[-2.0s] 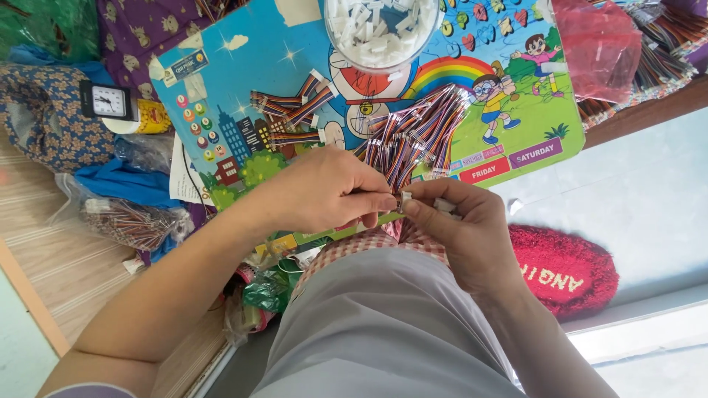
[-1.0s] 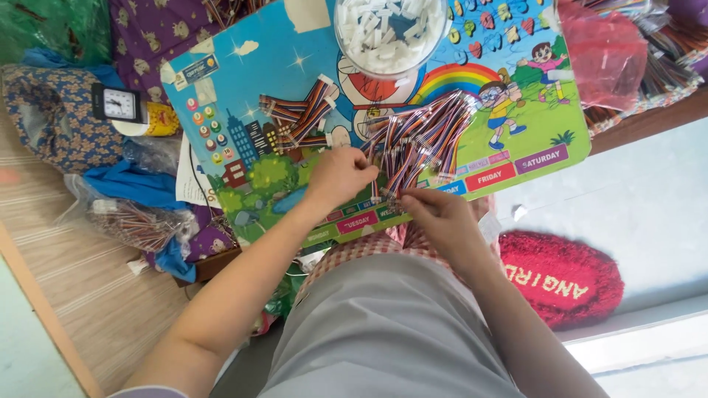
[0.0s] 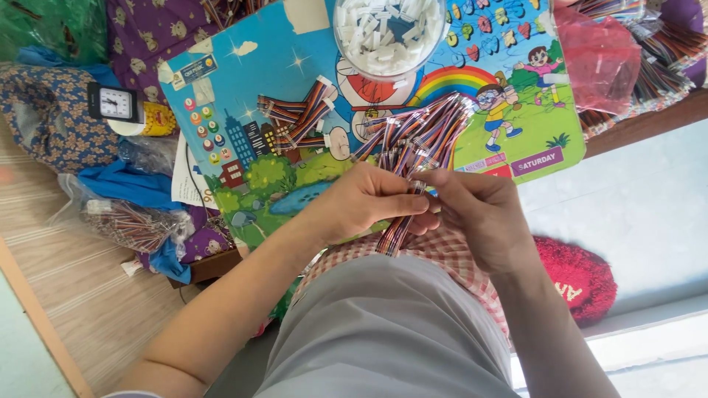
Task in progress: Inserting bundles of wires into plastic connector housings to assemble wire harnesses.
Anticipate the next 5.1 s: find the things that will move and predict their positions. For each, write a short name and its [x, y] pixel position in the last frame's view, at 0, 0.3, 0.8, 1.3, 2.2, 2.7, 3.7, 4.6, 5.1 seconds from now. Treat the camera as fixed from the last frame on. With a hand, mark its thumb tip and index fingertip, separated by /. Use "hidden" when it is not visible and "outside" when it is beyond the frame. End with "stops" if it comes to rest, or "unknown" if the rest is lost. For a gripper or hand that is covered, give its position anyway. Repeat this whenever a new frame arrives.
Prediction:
multicolored wire bundle: [400, 221] [400, 220] [401, 215] [383, 232] [385, 223] [383, 218] [386, 203] [402, 191] [413, 195]
white plastic connector housing: hidden hidden [430, 204] [429, 213] [428, 213] [427, 211] [414, 201] [429, 192] [425, 194]
left hand: [429, 207]/[433, 210] [428, 211]/[430, 211] [420, 214]/[427, 216] [417, 227]/[420, 234] [411, 224]/[416, 229] [407, 220]/[413, 222] [401, 203]/[406, 224] [415, 210]/[401, 189] [408, 199]/[407, 191]
right hand: [423, 171]/[410, 189] [427, 169]/[421, 173] [439, 201]/[422, 178] [436, 219]/[428, 200] [432, 222]/[423, 202] [429, 224]/[426, 205] [411, 212]/[414, 200] [430, 198]/[431, 187] [425, 202]/[423, 190]

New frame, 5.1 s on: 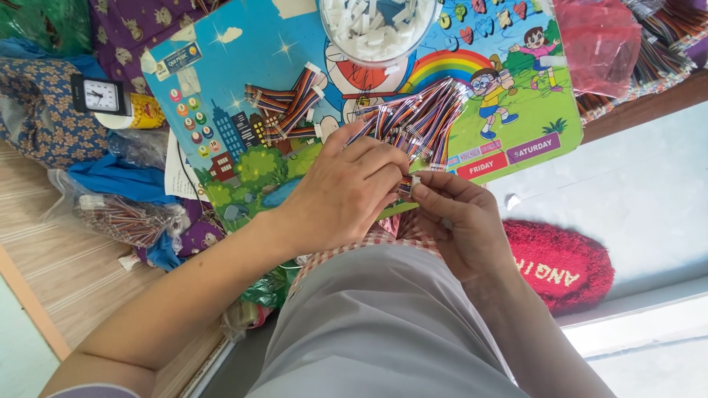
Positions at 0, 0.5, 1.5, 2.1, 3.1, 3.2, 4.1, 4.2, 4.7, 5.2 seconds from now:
multicolored wire bundle: [400, 187] [279, 99] stops
multicolored wire bundle: hidden hidden [390, 161] [394, 163] [391, 216] [385, 212] [384, 208] [384, 208] [365, 219] [368, 217]
white plastic connector housing: [415, 186] [380, 154] [318, 99] stops
left hand: [398, 191]/[397, 182] [335, 132]/[330, 131] [378, 120]/[370, 137] [402, 142]/[416, 137] [426, 195]/[428, 200] [421, 187]/[423, 193] [411, 218]/[419, 223] [410, 217]/[416, 222] [400, 214]/[404, 223] [402, 217]/[405, 221]
right hand: [417, 193]/[415, 181] [439, 172]/[428, 169] [394, 194]/[393, 209] [388, 198]/[401, 230] [426, 160]/[420, 176] [438, 156]/[427, 183] [417, 201]/[409, 193] [421, 208]/[411, 189] [434, 217]/[423, 192] [423, 215]/[416, 192]

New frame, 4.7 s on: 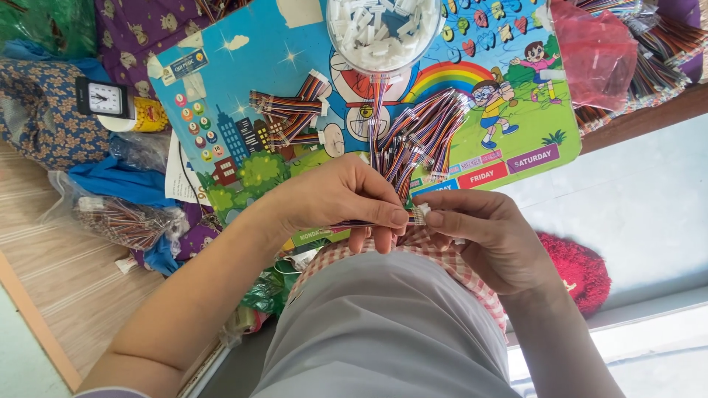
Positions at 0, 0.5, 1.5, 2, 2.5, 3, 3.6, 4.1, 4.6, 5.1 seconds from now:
multicolored wire bundle: [371, 224] [373, 223] [382, 201] [392, 200] [405, 188] [409, 189] [395, 199] [274, 116] [269, 122] [269, 122]
multicolored wire bundle: [376, 113] [376, 113] [376, 113] [376, 113] [376, 113] [376, 113] [376, 113] [376, 113] [379, 127] [403, 109]
white plastic connector housing: [421, 213] [419, 211] [412, 202] [408, 202] [425, 187] [422, 189] [411, 199] [352, 154] [291, 106] [291, 106]
left hand: [405, 221]/[408, 229] [406, 223]/[409, 227] [388, 204]/[398, 218] [397, 202]/[383, 217] [406, 195]/[400, 189] [408, 191]/[403, 199] [399, 188]/[395, 192] [363, 114]/[355, 106] [398, 107]/[388, 102] [402, 107]/[403, 100]
right hand: [436, 224]/[426, 199] [426, 221]/[419, 199] [413, 208]/[412, 193] [404, 209]/[406, 196] [428, 194]/[429, 178] [424, 197]/[421, 184] [407, 207]/[409, 193] [423, 185]/[414, 179] [413, 187]/[402, 183] [435, 174]/[421, 173]

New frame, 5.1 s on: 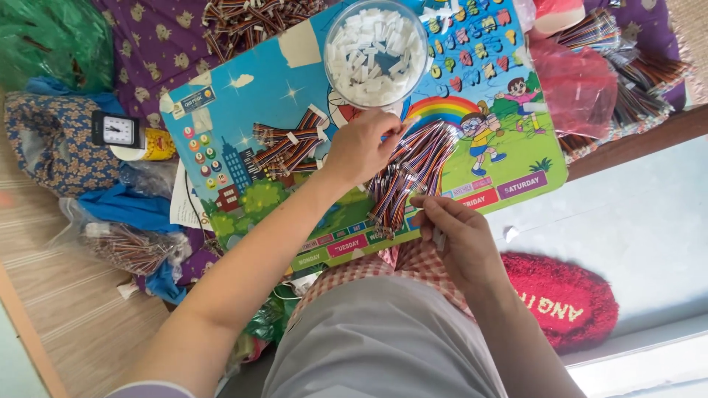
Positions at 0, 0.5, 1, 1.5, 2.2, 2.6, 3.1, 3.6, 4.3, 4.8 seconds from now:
multicolored wire bundle: [396, 144] [415, 170] [393, 186] [394, 255] [385, 245] [383, 259] [359, 255] [357, 252] [367, 250] [377, 240]
white plastic connector housing: hidden hidden hidden hidden [417, 228] [415, 246] [413, 239] [410, 241] [403, 241] [410, 236]
left hand: [398, 140]/[398, 133] [409, 187]/[416, 175] [398, 167]/[415, 163] [423, 245]/[431, 248] [412, 246]/[419, 246] [411, 267]/[417, 270] [400, 251]/[403, 256] [397, 248]/[406, 252] [394, 248]/[402, 251] [391, 226]/[399, 243]
right hand: [429, 202]/[417, 200] [418, 205]/[412, 201] [406, 220]/[402, 218] [421, 207]/[418, 217] [428, 223]/[420, 204] [415, 248]/[406, 226] [428, 247]/[417, 223] [425, 247]/[413, 225] [401, 248]/[403, 233] [411, 240]/[411, 225]

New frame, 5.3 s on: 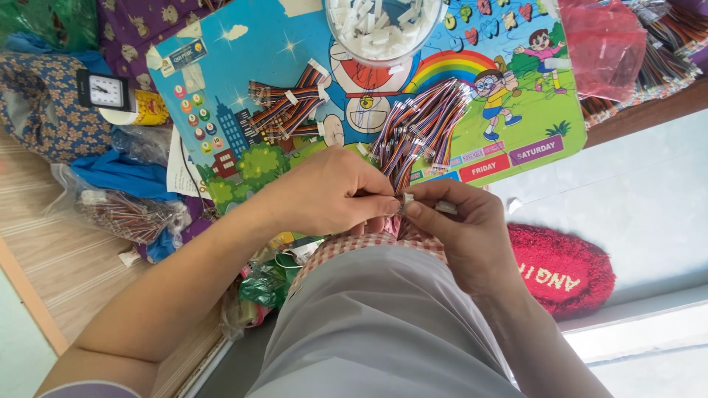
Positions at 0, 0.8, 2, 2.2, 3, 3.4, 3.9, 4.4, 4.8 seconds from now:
multicolored wire bundle: [382, 200] [382, 199] [291, 120] stops
multicolored wire bundle: hidden hidden [385, 154] [380, 162] [384, 206] [379, 210] [380, 211] [379, 217] [363, 231]
white plastic connector housing: [407, 202] [402, 196] [304, 97] stops
left hand: [390, 203]/[402, 216] [388, 193]/[385, 207] [390, 128]/[374, 137] [405, 132]/[388, 145] [413, 188]/[425, 189] [416, 189]/[419, 193] [404, 220]/[412, 225] [405, 227]/[413, 233] [399, 228]/[398, 238]
right hand: [406, 210]/[408, 195] [401, 205]/[402, 191] [382, 181]/[388, 169] [387, 180]/[379, 175] [418, 160]/[403, 177] [420, 158]/[413, 161] [425, 190]/[419, 171] [431, 201]/[428, 184] [429, 220]/[417, 196]

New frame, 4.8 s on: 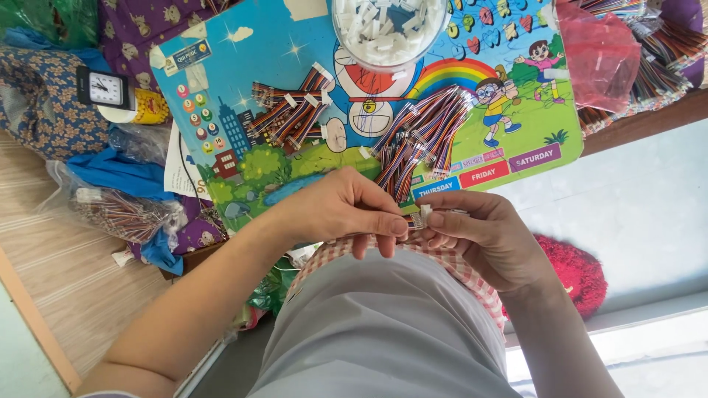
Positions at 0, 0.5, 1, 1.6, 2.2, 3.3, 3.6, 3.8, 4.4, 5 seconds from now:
multicolored wire bundle: [371, 232] [365, 228] [365, 223] [374, 219] [394, 200] [313, 105] stops
multicolored wire bundle: hidden hidden hidden hidden hidden [398, 131] [380, 126] [403, 153] [403, 168] [389, 212]
white plastic connector housing: [426, 214] [421, 217] [417, 215] [411, 216] [415, 200] [335, 132] stops
left hand: [405, 230]/[404, 240] [406, 222]/[405, 235] [400, 219]/[405, 230] [401, 220]/[408, 231] [404, 207]/[401, 232] [399, 124]/[393, 110] [388, 118]/[387, 113] [407, 139]/[415, 131] [416, 146]/[430, 142] [430, 195]/[434, 195]
right hand: [432, 223]/[421, 199] [431, 225]/[420, 201] [426, 224]/[419, 203] [407, 226]/[410, 211] [411, 209]/[415, 194] [417, 190]/[405, 193] [422, 177]/[408, 174] [408, 181]/[391, 180] [410, 206]/[412, 199] [436, 166]/[429, 172]

